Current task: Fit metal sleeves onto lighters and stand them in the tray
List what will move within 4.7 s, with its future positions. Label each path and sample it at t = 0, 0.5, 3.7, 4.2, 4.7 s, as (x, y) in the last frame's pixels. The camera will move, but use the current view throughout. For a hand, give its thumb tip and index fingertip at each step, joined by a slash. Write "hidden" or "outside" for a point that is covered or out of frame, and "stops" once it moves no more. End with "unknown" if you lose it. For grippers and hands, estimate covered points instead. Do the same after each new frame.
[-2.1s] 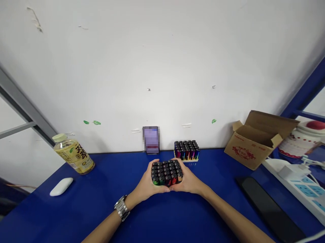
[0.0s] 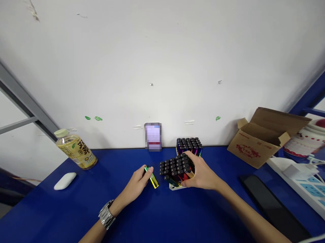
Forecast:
white plastic lighter tray: (179, 183) (178, 184) (182, 170) stops
bunch of colourful metallic lighters: (175, 168) (175, 168) (171, 176) (173, 174) (173, 173)
blue and gold lighter: hidden hidden (173, 195) (178, 227) (178, 227)
left hand: (154, 167)/(148, 178) (152, 166)/(149, 171) (166, 154)/(170, 159) stops
right hand: (183, 184)/(183, 164) (182, 183)/(181, 159) (174, 156)/(172, 159) (176, 158)/(173, 157) (177, 160)/(175, 157)

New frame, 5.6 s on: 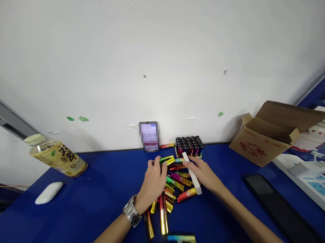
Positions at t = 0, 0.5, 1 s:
red and gold lighter: (186, 195) (190, 196) (193, 206)
left hand: (164, 161)/(162, 158) (164, 164)/(163, 160) (161, 167)/(160, 166)

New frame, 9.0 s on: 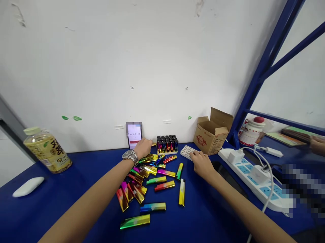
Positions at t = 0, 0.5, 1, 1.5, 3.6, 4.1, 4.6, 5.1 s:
white plastic lighter tray: (190, 153) (192, 162) (176, 161) (159, 166) stops
bunch of colourful metallic lighters: (143, 173) (143, 173) (143, 179) (135, 186) (128, 188) stops
silver and gold lighter: (182, 192) (182, 192) (182, 198) (173, 200) stops
green and gold lighter: (179, 171) (179, 171) (177, 185) (170, 190) stops
blue and gold lighter: hidden hidden hidden hidden (143, 161) (143, 161) (149, 159) (155, 157)
left hand: (152, 147)/(150, 146) (151, 149)/(151, 152) (154, 163)/(155, 153) (142, 168)/(143, 154) (135, 163)/(136, 163) (139, 165)/(138, 163) (135, 159)/(137, 157) (133, 160)/(138, 154)
right hand: (198, 162)/(191, 157) (195, 167)/(194, 168) (173, 172)/(172, 160) (157, 181)/(152, 167) unknown

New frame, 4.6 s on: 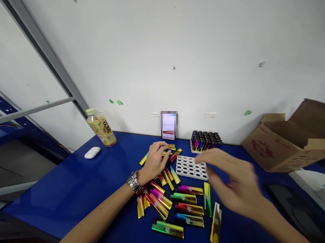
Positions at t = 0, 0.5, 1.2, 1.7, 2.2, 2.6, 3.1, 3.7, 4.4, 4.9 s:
white plastic lighter tray: (192, 167) (192, 167) (192, 167) (192, 167) (192, 167) (192, 167) (192, 167) (195, 159) (197, 168) (197, 168)
blue and gold lighter: (182, 153) (190, 152) (213, 152) (212, 152) (204, 150) (187, 149) hidden hidden (189, 153) (188, 154)
left hand: (169, 152)/(170, 149) (168, 153)/(173, 148) (151, 143)/(153, 145) (151, 143)/(153, 146) (152, 143)/(153, 147) (155, 146)/(155, 148) stops
right hand: (204, 170)/(194, 164) (186, 152)/(187, 157) (209, 150)/(213, 158) (208, 151)/(212, 159) (203, 145)/(200, 152) (186, 147)/(187, 147) (186, 148)/(183, 144) (193, 159)/(192, 159) (188, 148)/(186, 148) (185, 152)/(184, 149)

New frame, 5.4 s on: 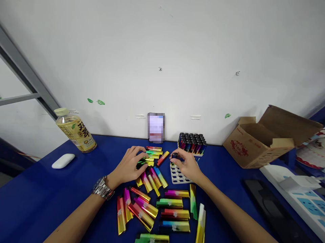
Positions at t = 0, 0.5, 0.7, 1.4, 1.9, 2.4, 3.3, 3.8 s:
green and gold lighter: (143, 163) (146, 160) (146, 161) (187, 149) (196, 155) (195, 155) (178, 157) (176, 162)
left hand: (147, 163)/(148, 158) (147, 158)/(147, 158) (146, 155)/(146, 157) (144, 155)/(148, 154) (146, 156)/(149, 159) (146, 156)/(149, 157) (145, 163)/(148, 163) (147, 162)/(149, 163)
right hand: (171, 158)/(170, 157) (171, 156)/(168, 150) (171, 157)/(171, 144) (182, 151)/(182, 150) (197, 145)/(196, 158) (194, 147)/(195, 157) (182, 154)/(180, 165) (181, 159)/(178, 167)

